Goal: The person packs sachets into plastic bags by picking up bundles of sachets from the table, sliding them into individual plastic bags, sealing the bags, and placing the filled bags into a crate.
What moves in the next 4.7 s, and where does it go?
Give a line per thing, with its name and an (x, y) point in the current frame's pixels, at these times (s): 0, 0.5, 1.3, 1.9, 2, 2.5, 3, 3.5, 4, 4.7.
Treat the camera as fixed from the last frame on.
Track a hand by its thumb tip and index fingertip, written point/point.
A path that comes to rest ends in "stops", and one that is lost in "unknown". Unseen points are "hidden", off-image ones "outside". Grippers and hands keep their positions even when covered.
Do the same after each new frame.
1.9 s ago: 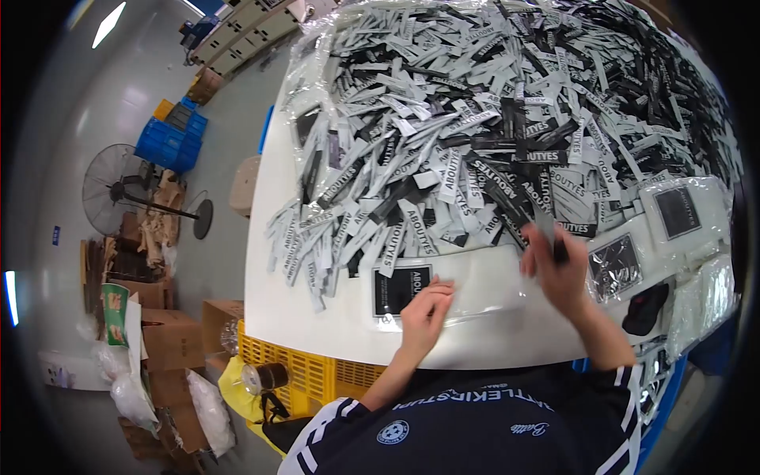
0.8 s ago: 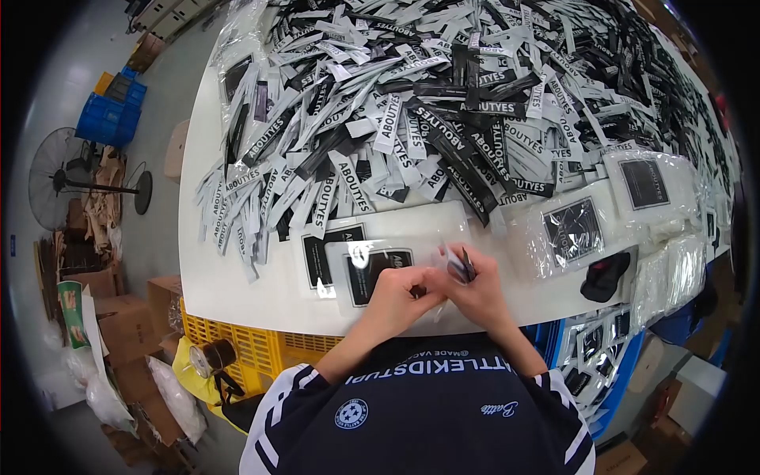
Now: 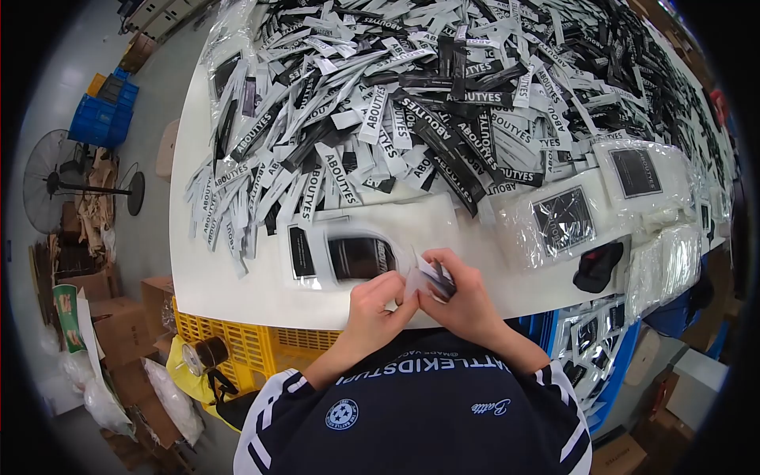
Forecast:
frosted plastic bag with black label: (368, 258) (384, 278) (404, 300) (407, 297) (413, 289) (427, 321) (436, 300) (551, 325) hidden hidden
bundle of black and white sachets: (441, 279) (476, 276) (485, 285) (465, 265) (430, 281) hidden hidden hidden hidden hidden
frosted plastic bag with black label: (311, 249) (311, 249) (311, 249) (311, 249) (311, 249) (311, 249) (311, 249) (311, 249) (311, 249) (331, 242)
bundle of black and white sachets: hidden hidden hidden hidden hidden hidden hidden hidden (470, 132) (548, 139)
left hand: (415, 293)/(397, 301) (451, 322)/(440, 261) (460, 312)/(444, 275) (407, 267)/(407, 265) (408, 269)/(408, 267) (438, 303)/(434, 298) (440, 284)/(437, 283) (435, 284)/(439, 269) (403, 275)/(386, 231) (381, 262)/(376, 239)
right hand: (421, 293)/(421, 268) (435, 290)/(448, 290) (470, 276)/(450, 275) (481, 252)/(483, 225) (461, 271)/(451, 241) (440, 314)/(437, 310) (449, 294)/(443, 286) (556, 326)/(554, 309) (488, 152)/(483, 128) (538, 151)/(547, 148)

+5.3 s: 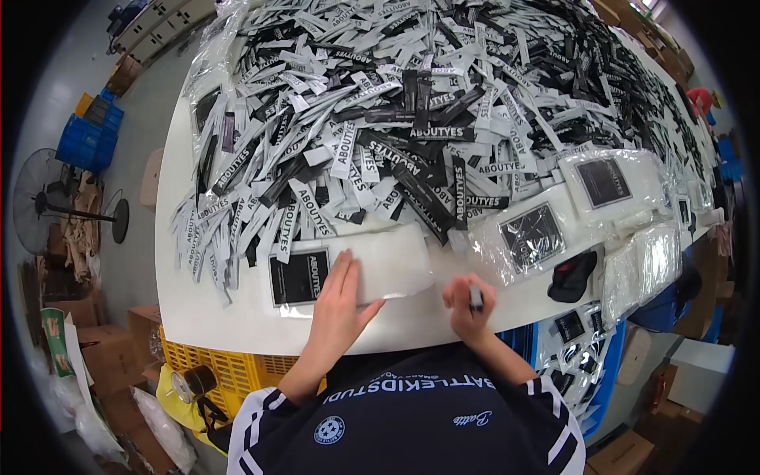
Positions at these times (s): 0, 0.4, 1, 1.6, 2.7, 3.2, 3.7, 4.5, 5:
frosted plastic bag with black label: (309, 275) (309, 279) (341, 279) (373, 356) (383, 326) (392, 327) (401, 315) hidden hidden
bundle of black and white sachets: (476, 299) (461, 290) (409, 299) (430, 340) (455, 282) (409, 321) hidden hidden hidden
left hand: (379, 301)/(359, 262) (359, 282)/(351, 274) (394, 308)/(382, 310) (405, 378)/(403, 379) (381, 290)/(384, 286) (391, 306)/(394, 299) (398, 308)/(390, 308) (369, 303)/(361, 272) (356, 307)/(347, 275)
right hand: (449, 278)/(450, 291) (440, 279)/(445, 287) (390, 315)/(386, 308) (400, 359)/(380, 324) (449, 272)/(444, 261) (434, 314)/(428, 309) (416, 315)/(412, 308) (547, 335)/(554, 320) (466, 167)/(466, 151)

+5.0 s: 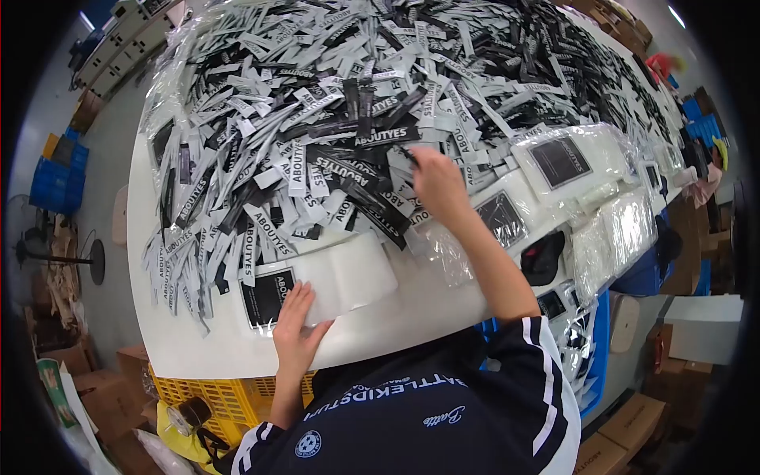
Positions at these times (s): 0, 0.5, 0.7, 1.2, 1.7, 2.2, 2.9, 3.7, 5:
frosted plastic bag with black label: (278, 296) (279, 297) (289, 304) (320, 305) (317, 312) (325, 320) (350, 320) (369, 350) (386, 339)
bundle of black and white sachets: (407, 158) (463, 162) (441, 272) (426, 287) (378, 308) (401, 307) (390, 292) (374, 350) hidden
left hand: (325, 320)/(311, 291) (300, 309)/(298, 312) (317, 307)/(314, 317) (353, 313)/(347, 318) (366, 321)/(366, 314) (364, 342)/(362, 345) (390, 330)/(347, 279) (366, 327)/(361, 324) (385, 331)/(378, 329)
right hand: (414, 168)/(413, 152) (443, 172)/(447, 177) (430, 254)/(427, 259) (404, 277)/(407, 282) (364, 321)/(353, 297) (376, 324)/(365, 295) (375, 304)/(364, 287) (378, 344)/(382, 338) (398, 331)/(384, 322)

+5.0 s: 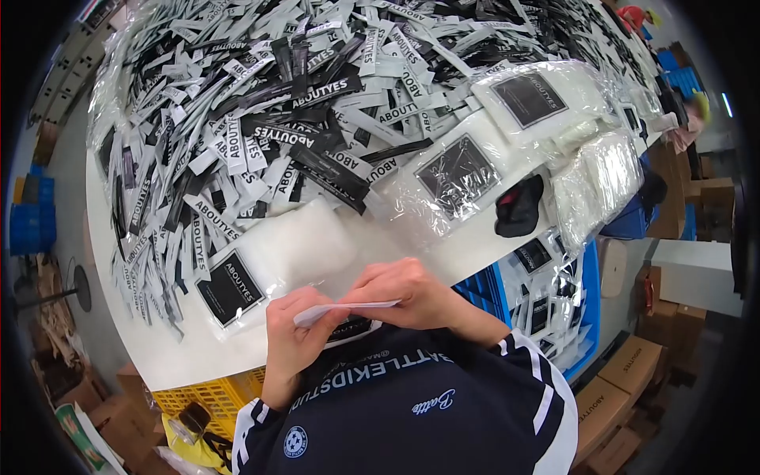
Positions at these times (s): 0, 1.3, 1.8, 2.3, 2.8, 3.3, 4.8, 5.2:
frosted plastic bag with black label: (237, 284) (238, 282) (236, 284) (279, 298) (275, 305) (290, 338) (344, 312) (341, 307)
bundle of black and white sachets: hidden (454, 163) (412, 288) (332, 287) (338, 302) (370, 291) (399, 265) (361, 281)
left hand: (345, 311)/(337, 309) (283, 291)/(270, 268) (258, 294)/(259, 295) (329, 307)/(324, 301) (328, 312)/(317, 314) (359, 353)/(370, 345) (311, 290)/(317, 287) (310, 289)/(315, 284)
right hand: (358, 311)/(340, 303) (409, 155)/(406, 152) (375, 275)/(376, 280) (307, 297)/(312, 286) (347, 294)/(314, 272) (345, 334)/(322, 304) (376, 264)/(368, 263) (375, 265)/(364, 243)

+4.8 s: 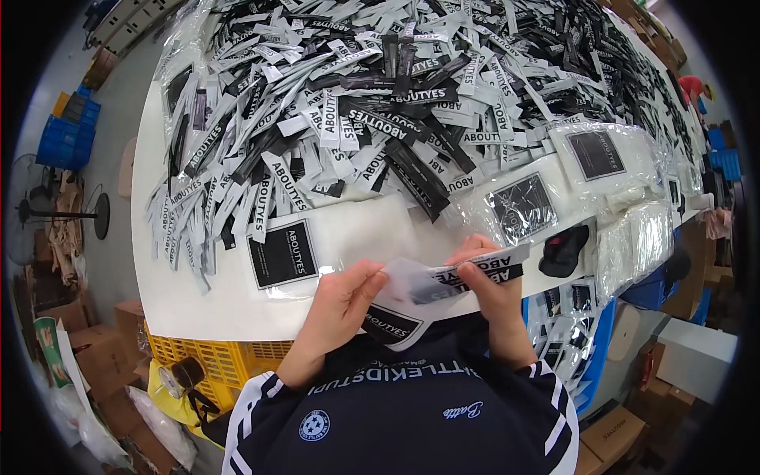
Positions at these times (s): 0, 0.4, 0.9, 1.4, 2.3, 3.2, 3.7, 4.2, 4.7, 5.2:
frosted plastic bag with black label: (398, 306) (395, 301) (395, 322) (421, 302) hidden hidden hidden hidden hidden hidden
bundle of black and white sachets: (475, 272) (436, 278) (395, 329) hidden hidden hidden hidden hidden hidden hidden
frosted plastic bag with black label: (291, 252) (291, 252) (291, 252) (291, 252) (291, 252) (308, 265) (337, 272) (331, 267) (344, 280) (381, 288)
bundle of black and white sachets: hidden hidden hidden hidden (441, 127) (461, 259) (407, 273) (392, 309) (420, 292) (485, 257)
left hand: (385, 277)/(389, 275) (383, 275)/(386, 272) (403, 300)/(398, 289) (411, 286)/(410, 284) (353, 281)/(338, 243) (344, 269)/(334, 283) (395, 293)/(385, 297) (381, 294)/(374, 291) (391, 317)/(387, 295) (418, 305)/(410, 242)
right hand: (456, 266)/(446, 264) (452, 267)/(449, 245) (413, 296)/(408, 293) (427, 292)/(424, 282) (456, 155)/(452, 130) (437, 246)/(438, 241) (386, 278)/(390, 256) (383, 312)/(373, 267) (398, 307)/(393, 283) (495, 245)/(476, 229)

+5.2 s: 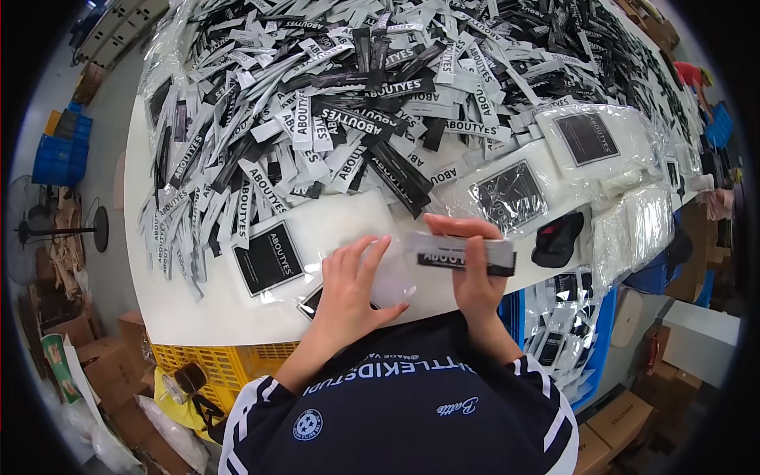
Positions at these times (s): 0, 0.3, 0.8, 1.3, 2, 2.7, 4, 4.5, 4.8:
frosted plastic bag with black label: (362, 289) (357, 290) (350, 318) (368, 325) (380, 304) hidden hidden hidden hidden
bundle of black and white sachets: (463, 255) (419, 250) (402, 270) (371, 325) hidden hidden hidden hidden hidden
frosted plastic bag with black label: (277, 254) (277, 254) (277, 254) (277, 254) (277, 254) (277, 254) (271, 257) (286, 278) (308, 273)
bundle of black and white sachets: hidden hidden hidden hidden hidden hidden (431, 165) (436, 269) (376, 269)
left hand: (401, 304)/(386, 241) (390, 298)/(359, 233) (344, 279)/(347, 276) (367, 297)/(370, 293) (378, 293)/(376, 288) (349, 273)/(336, 234) (310, 268)/(308, 262) (331, 273)/(326, 280) (368, 289)/(361, 294)
right hand: (473, 241)/(452, 226) (420, 243)/(396, 237) (400, 255)/(402, 230) (390, 311)/(389, 304) (395, 302)/(385, 291) (502, 309)/(501, 278) (385, 156)/(404, 152) (405, 257)/(408, 267) (360, 268)/(358, 265)

